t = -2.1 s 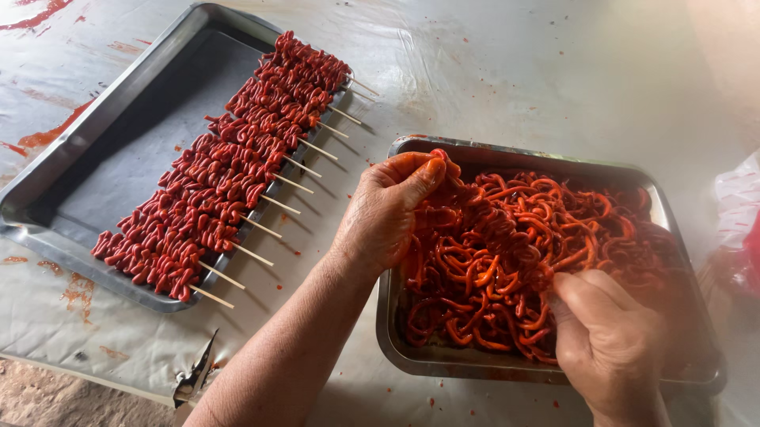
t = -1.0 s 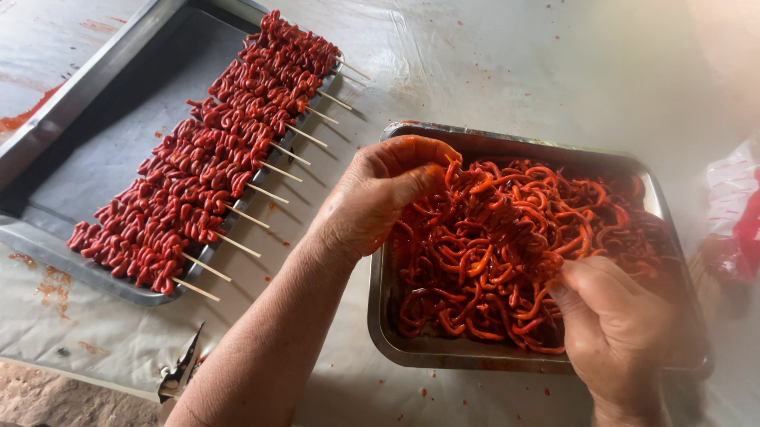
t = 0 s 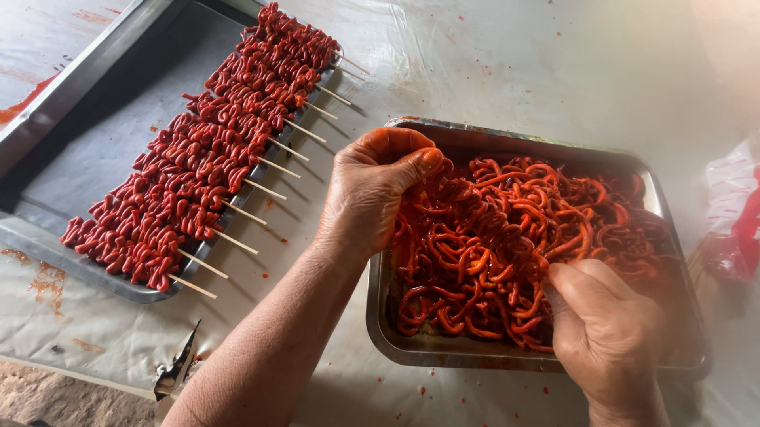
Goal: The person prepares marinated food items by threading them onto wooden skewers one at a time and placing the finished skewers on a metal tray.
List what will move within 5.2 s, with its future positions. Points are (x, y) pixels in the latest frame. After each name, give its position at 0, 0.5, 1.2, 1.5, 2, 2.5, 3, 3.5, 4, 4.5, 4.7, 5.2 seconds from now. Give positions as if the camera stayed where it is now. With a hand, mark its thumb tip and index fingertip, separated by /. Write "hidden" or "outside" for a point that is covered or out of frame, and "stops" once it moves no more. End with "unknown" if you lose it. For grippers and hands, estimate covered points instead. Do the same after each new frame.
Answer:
wooden skewer loaded with red intestines: (489, 221) (499, 225) (508, 220) (495, 225) (494, 224) (506, 228) (503, 226) (495, 225) (514, 217) (501, 224) stops
left hand: (434, 154)/(430, 146) (458, 171)/(458, 147) (441, 162)/(458, 156) (426, 146)/(430, 137) (431, 155)/(436, 145) (445, 166)/(442, 126) (435, 167)/(440, 157) (435, 168)/(437, 156) (437, 143)/(431, 144) (422, 148)/(437, 145) (426, 150)/(443, 156) (443, 164)/(452, 159)
right hand: (561, 286)/(552, 271) (541, 279)/(547, 271) (545, 279)/(550, 273) (539, 286)/(543, 276) (542, 286)/(546, 276) (549, 289)/(552, 279) (554, 285)/(559, 277) (549, 288)/(553, 277) (548, 282)/(549, 276) (547, 284)/(555, 276) (547, 286)/(552, 278) (556, 288)/(554, 275)

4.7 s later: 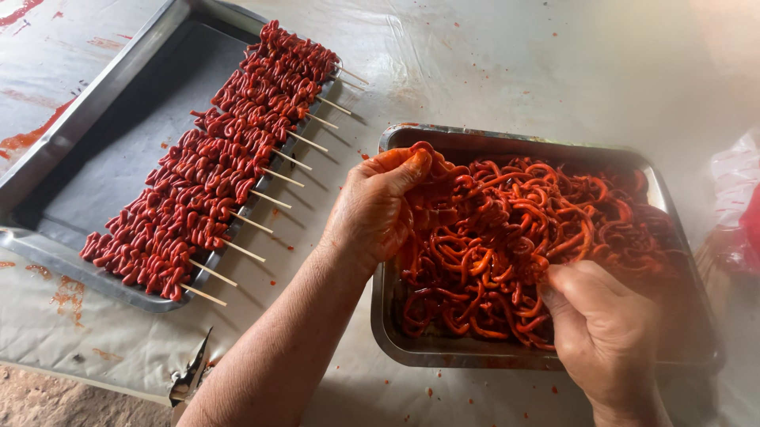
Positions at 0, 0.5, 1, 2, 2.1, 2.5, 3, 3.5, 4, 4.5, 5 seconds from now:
wooden skewer loaded with red intestines: (499, 225) (495, 225) (494, 224) (488, 229) (485, 229) (488, 229) (489, 231) (506, 224) (499, 230) (494, 232) (490, 241)
left hand: (420, 153)/(438, 157) (438, 165)/(448, 160) (444, 158)/(448, 151) (430, 170)/(440, 166) (441, 170)/(448, 166) (446, 175)/(455, 162) (460, 195)/(463, 172) (461, 198)/(469, 183) (444, 203)/(447, 211) (417, 164)/(426, 152) (444, 181)/(453, 173)
right hand: (544, 283)/(549, 275) (553, 284)/(550, 271) (549, 279)/(549, 270) (538, 283)/(542, 273) (532, 286)/(534, 276) (527, 287)/(534, 274) (527, 284)/(529, 273) (531, 283)/(541, 275) (528, 284)/(531, 271) (527, 287)/(535, 279) (526, 288)/(528, 277)

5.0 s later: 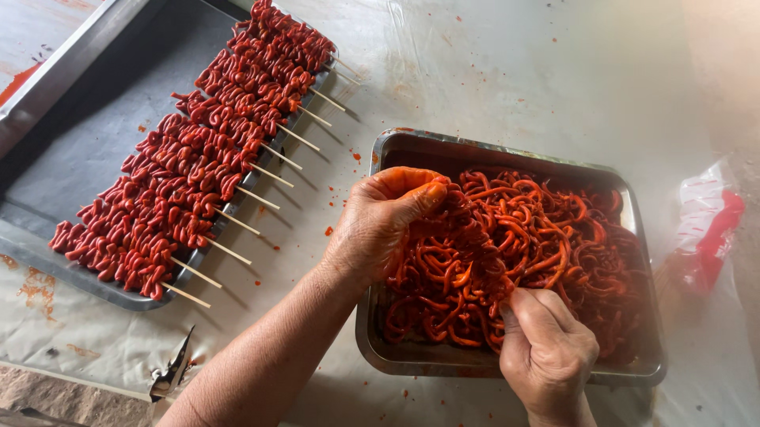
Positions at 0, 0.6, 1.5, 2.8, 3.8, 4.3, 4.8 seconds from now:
wooden skewer loaded with red intestines: (473, 240) (463, 235) (381, 169) (152, 242) stops
left hand: (437, 187)/(446, 178) (424, 184)/(433, 181) (493, 233)/(499, 213) (478, 255)/(495, 218) (223, 227)/(158, 174) unknown
right hand: (507, 299)/(511, 290) (516, 302)/(504, 286) (431, 281)/(423, 260) (225, 297)/(204, 280) (529, 321)/(532, 310) (726, 390)/(725, 385) (674, 357)/(676, 349)

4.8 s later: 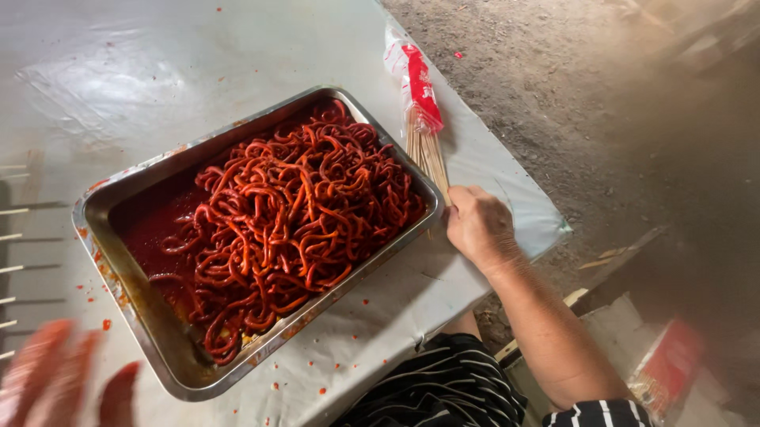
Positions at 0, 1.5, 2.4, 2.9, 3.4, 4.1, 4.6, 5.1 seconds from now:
thin wooden skewer: hidden (467, 302) (398, 253) (298, 138) (294, 139) (228, 235) (238, 224) (229, 240)
red marinated intestine strand: hidden hidden hidden hidden (247, 244) (165, 221) (156, 218) (151, 230)
right hand: (454, 206)/(451, 200) (489, 299)/(472, 294) (402, 307)/(394, 282) (312, 174)/(309, 156) (308, 162)/(304, 156) (272, 240)/(252, 237) (274, 235)/(255, 229) (269, 245)/(247, 243)

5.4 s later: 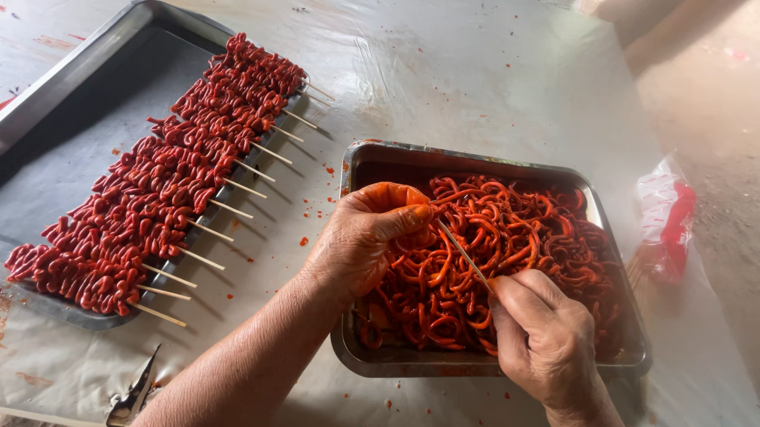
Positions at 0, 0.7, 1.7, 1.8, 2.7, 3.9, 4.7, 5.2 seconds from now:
red marinated intestine strand: (429, 216) (430, 219) (440, 218) (441, 220) (433, 210) (437, 210) (436, 215) (445, 226)
left hand: (422, 209)/(422, 204) (428, 209)/(425, 201) (441, 217)/(447, 215) (439, 219)/(446, 218) (436, 207)/(449, 229) (435, 211)/(443, 210) (430, 208)/(436, 197) (439, 219)/(440, 207)

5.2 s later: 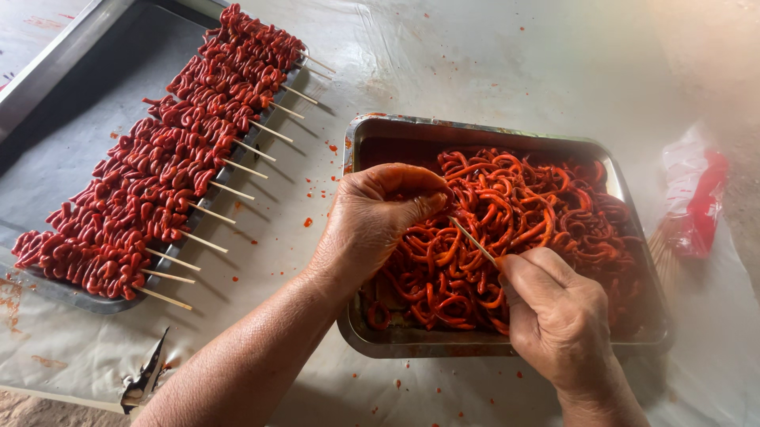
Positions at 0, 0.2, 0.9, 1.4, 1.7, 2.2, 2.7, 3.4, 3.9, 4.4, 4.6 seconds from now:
thin wooden skewer: (480, 247) (480, 252) (491, 240) (482, 240) (481, 243) (478, 246) (478, 249) (464, 232) (521, 206) (525, 196) (544, 188)
red marinated intestine strand: (449, 208) (454, 214) (473, 227) (453, 223) (455, 222) (450, 228) (454, 230) (448, 205) (533, 235) (538, 225) (552, 220)
red marinated intestine strand: hidden hidden hidden hidden hidden hidden hidden hidden hidden (400, 253) (421, 235)
left hand: (443, 201)/(444, 188) (444, 209)/(446, 197) (456, 221)/(466, 228) (433, 189)/(453, 194) (429, 187)/(445, 190) (429, 188)/(442, 190) (442, 200)/(450, 201) (445, 200)/(451, 200) (394, 250)/(402, 244) (394, 247)/(394, 245) (428, 220)/(442, 208)
right hand: (514, 276)/(503, 260) (513, 280)/(500, 263) (508, 262)/(505, 252) (513, 271)/(502, 255) (511, 272)/(502, 256) (520, 281)/(501, 262) (508, 279)/(496, 264) (496, 275)/(493, 260) (543, 253)/(549, 246) (552, 242)/(558, 235) (562, 235)/(566, 231)

